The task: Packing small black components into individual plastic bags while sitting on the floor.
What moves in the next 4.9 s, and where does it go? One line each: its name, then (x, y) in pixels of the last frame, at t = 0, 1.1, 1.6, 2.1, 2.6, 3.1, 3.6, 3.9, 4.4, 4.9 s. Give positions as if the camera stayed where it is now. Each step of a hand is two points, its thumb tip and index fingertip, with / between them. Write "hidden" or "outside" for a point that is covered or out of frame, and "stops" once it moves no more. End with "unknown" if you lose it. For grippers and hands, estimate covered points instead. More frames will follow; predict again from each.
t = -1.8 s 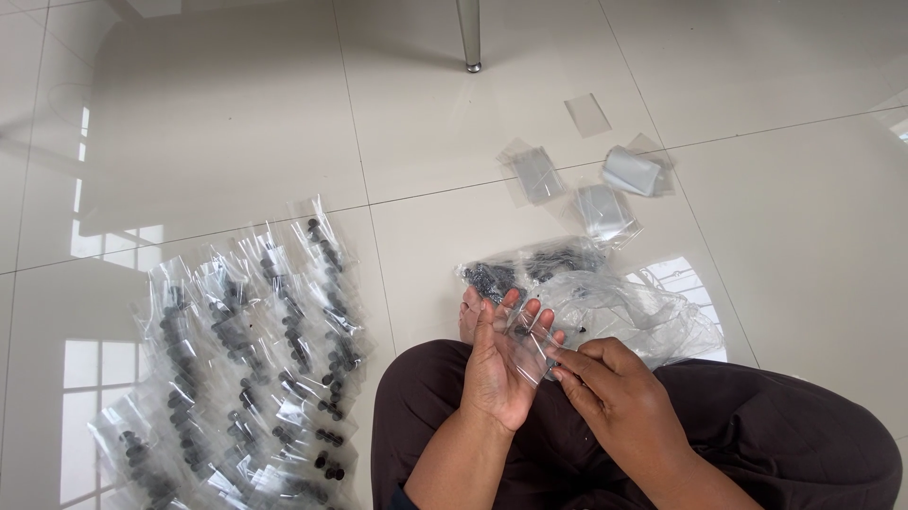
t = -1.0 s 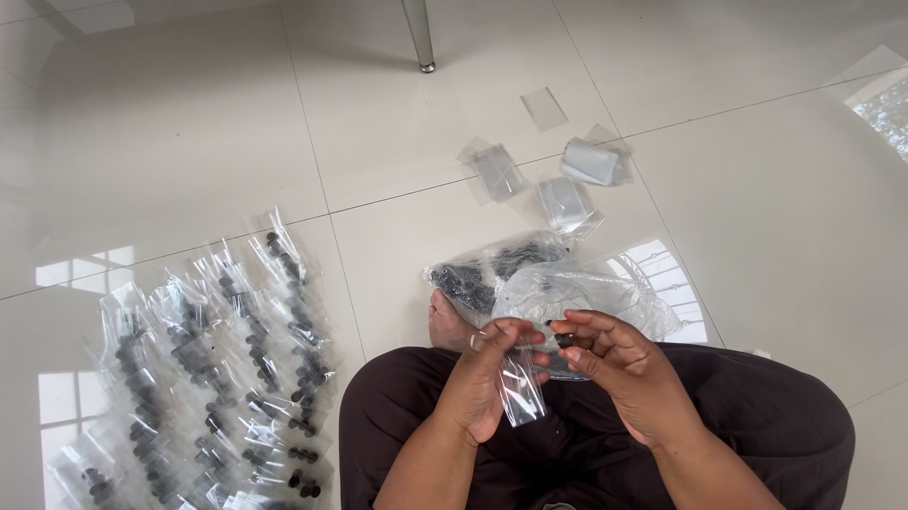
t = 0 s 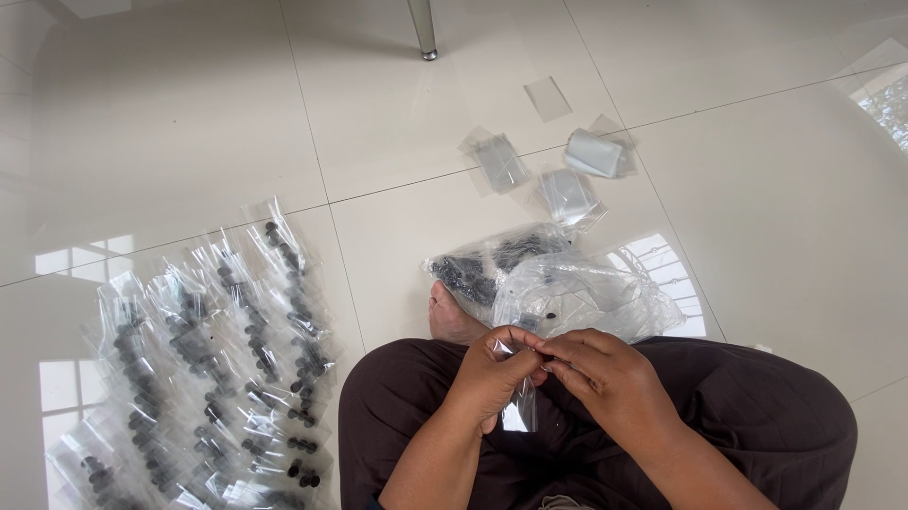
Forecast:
small clear plastic bag: (516, 394) (511, 395) (514, 394) (496, 343) (501, 348) (517, 355) (525, 376) (513, 366) (496, 350) (524, 353)
small round black component: hidden (508, 352) (502, 327) (495, 301) (507, 304) (520, 310) (522, 346) (506, 336) (483, 324) (520, 318)
small round black component: hidden hidden (541, 360) (483, 325) (496, 331) (505, 333) (522, 353) (507, 344) (489, 330) (526, 326)
small round black component: hidden hidden hidden (574, 366) (566, 353) (558, 342) (550, 331) (572, 319) hidden hidden
left hand: (538, 359)/(541, 348) (536, 362)/(535, 355) (531, 358)/(533, 349) (469, 312)/(483, 293) (480, 316)/(493, 296) (491, 322)/(507, 300) (515, 334)/(536, 307) (500, 324)/(520, 295) (469, 316)/(473, 279) (509, 343)/(512, 307)
right hand: (552, 374)/(540, 346) (545, 387)/(538, 353) (553, 369)/(549, 349) (577, 390)/(585, 357) (533, 390)/(526, 371) (558, 372)/(559, 353) (564, 344)/(558, 328) (585, 326)/(577, 311) (575, 349)/(565, 331) (561, 366)/(556, 348)

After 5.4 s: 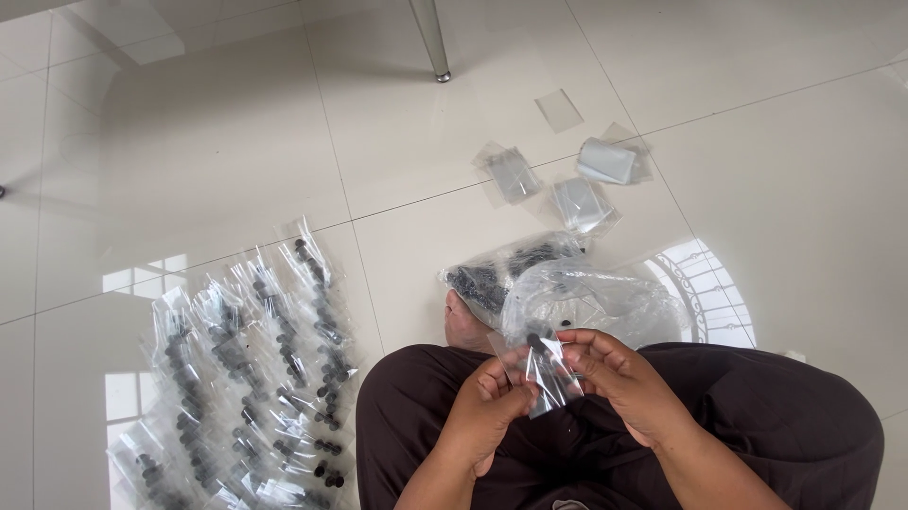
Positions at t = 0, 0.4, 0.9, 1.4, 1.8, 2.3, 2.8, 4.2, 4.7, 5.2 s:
small clear plastic bag: (543, 375) (543, 386) (543, 386) (549, 385) (542, 379) (534, 367) (527, 364) (533, 368) (537, 369) (546, 387)
small round black component: (533, 340) hidden hidden hidden hidden (519, 333) (516, 333) (522, 340) (531, 343) (534, 354)
left hand: (532, 394)/(532, 353) (536, 411)/(543, 379) (537, 410)/(546, 386) (541, 406)/(550, 389) (536, 401)/(539, 372) (536, 394)/(534, 365) (533, 388)/(525, 355) (535, 384)/(535, 369) (536, 386)/(537, 356) (526, 381)/(535, 373)
right hand: (573, 358)/(554, 342) (560, 369)/(546, 356) (554, 371)/(545, 362) (556, 358)/(546, 367) (557, 367)/(550, 362) (560, 367)/(547, 354) (555, 376)/(541, 362) (555, 381)/(545, 371) (554, 379)/(547, 374) (566, 379)/(552, 358)

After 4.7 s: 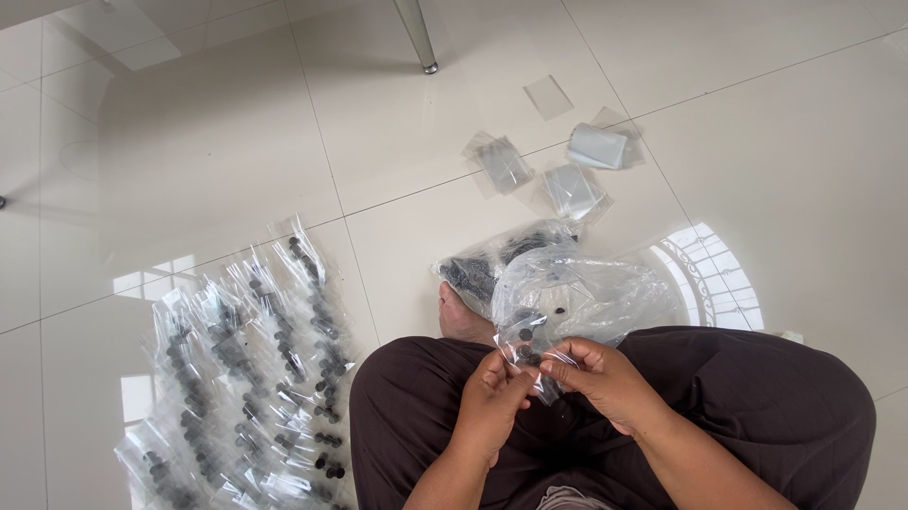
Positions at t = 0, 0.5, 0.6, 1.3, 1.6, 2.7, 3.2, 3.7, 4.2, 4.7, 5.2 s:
small clear plastic bag: (532, 360) (540, 378) (548, 382) (549, 390) (547, 397) outside hidden hidden hidden hidden hidden
small round black component: (525, 334) (528, 345) (536, 346) hidden hidden outside hidden hidden hidden hidden hidden
left hand: (530, 377)/(531, 347) (521, 372)/(529, 364) (525, 374)/(534, 369) (530, 381)/(542, 387) (530, 382)/(543, 382) outside outside/(280, 506) unknown
right hand: (549, 370)/(542, 365) (560, 368)/(547, 349) (565, 356)/(550, 345) (555, 362)/(542, 352) (556, 367)/(545, 349) (568, 354)/(557, 345) (593, 309)/(583, 297) (751, 359)/(759, 329) (613, 255)/(604, 242) (578, 243)/(562, 235) (593, 209)/(599, 202)

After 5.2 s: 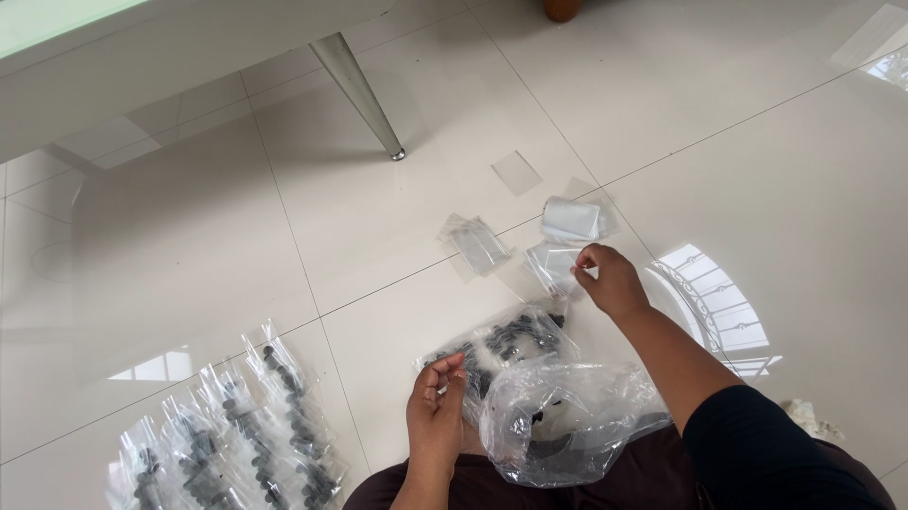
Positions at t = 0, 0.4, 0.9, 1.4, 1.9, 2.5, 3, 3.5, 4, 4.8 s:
small clear plastic bag: (562, 266) (516, 338) (516, 427) (545, 399) (502, 405) (523, 383) (464, 369) (476, 377) (495, 420) (502, 446)
left hand: (459, 378)/(464, 360) (472, 380)/(484, 354) (487, 384)/(487, 397) (527, 415)/(522, 404) (475, 387)/(476, 390) (519, 413)/(521, 402) (466, 384)/(466, 394) (502, 399)/(495, 404) (456, 410)/(483, 367) (446, 404)/(476, 367)
right hand: (575, 274)/(581, 267) (561, 352)/(549, 287) (537, 398)/(528, 356) (552, 372)/(552, 334) (529, 436)/(516, 408) (537, 413)/(535, 350) (559, 391)/(553, 347) (528, 426)/(511, 387) (516, 482)/(484, 434) (548, 464)/(496, 436)

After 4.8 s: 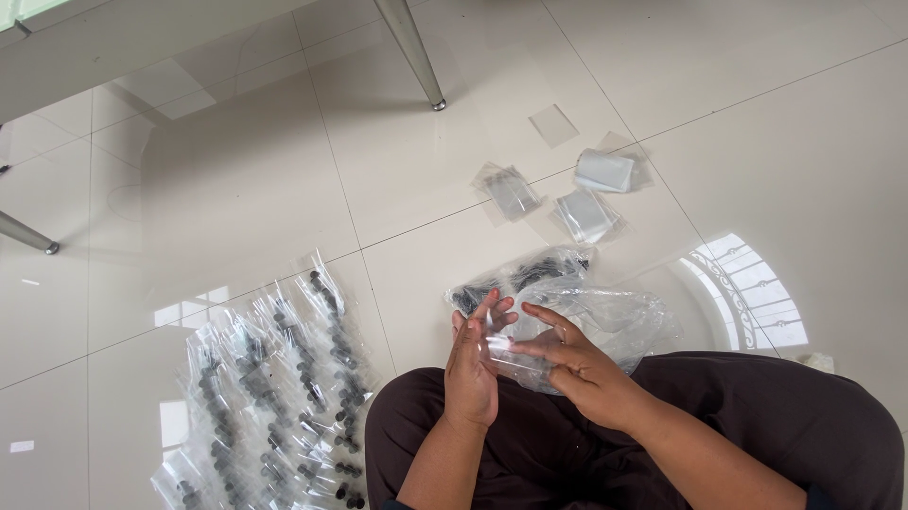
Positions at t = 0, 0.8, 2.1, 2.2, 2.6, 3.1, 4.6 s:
small clear plastic bag: (516, 360) (514, 365) (510, 353) (508, 355) (513, 368) (477, 353) (475, 347)
left hand: (469, 319)/(497, 294) (469, 325)/(491, 280) (470, 326)/(481, 305) (466, 324)/(481, 308) (470, 322)/(478, 317) (432, 317)/(456, 325) (439, 313)/(454, 319)
right hand: (557, 378)/(511, 350) (547, 359)/(502, 356) (529, 380)/(513, 349) (533, 379)/(505, 355) (516, 385)/(498, 358) (580, 335)/(577, 320) (565, 355)/(569, 346)

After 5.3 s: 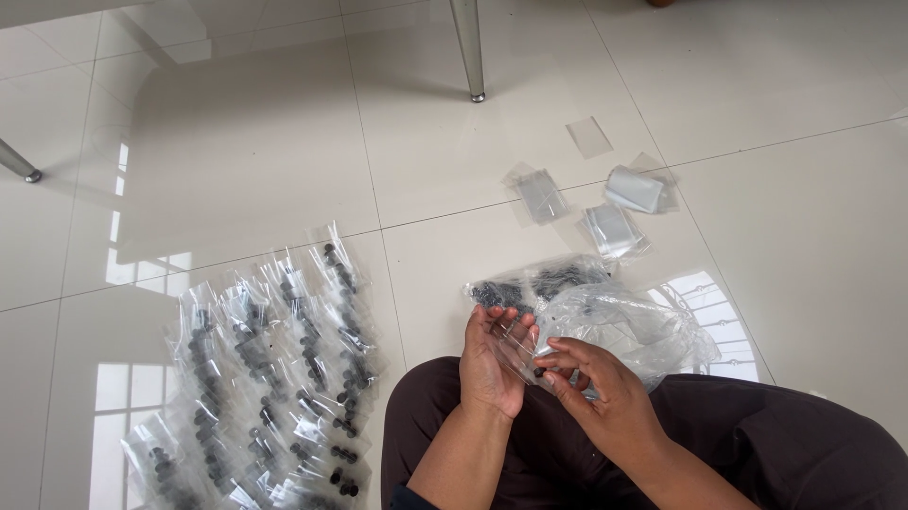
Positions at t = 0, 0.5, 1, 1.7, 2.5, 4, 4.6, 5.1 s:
small clear plastic bag: (519, 351) (534, 343) (552, 333) (514, 323) (532, 338) (545, 346) (557, 352) (577, 372)
small round black component: (539, 373) hidden hidden (600, 344) (595, 342) (584, 339) (584, 342) (589, 361)
left hand: (473, 308)/(496, 314) (508, 326)/(501, 285) (567, 350)/(531, 290) (537, 322)/(534, 340) (565, 343)/(562, 336) (574, 346)/(572, 342) (585, 364)/(580, 352) (595, 400)/(591, 381)
right hand: (549, 385)/(552, 343) (615, 354)/(591, 345) (588, 353)/(585, 356) (607, 358)/(608, 325) (597, 361)/(603, 330) (591, 355)/(594, 339) (593, 361)/(620, 319) (593, 370)/(591, 351)

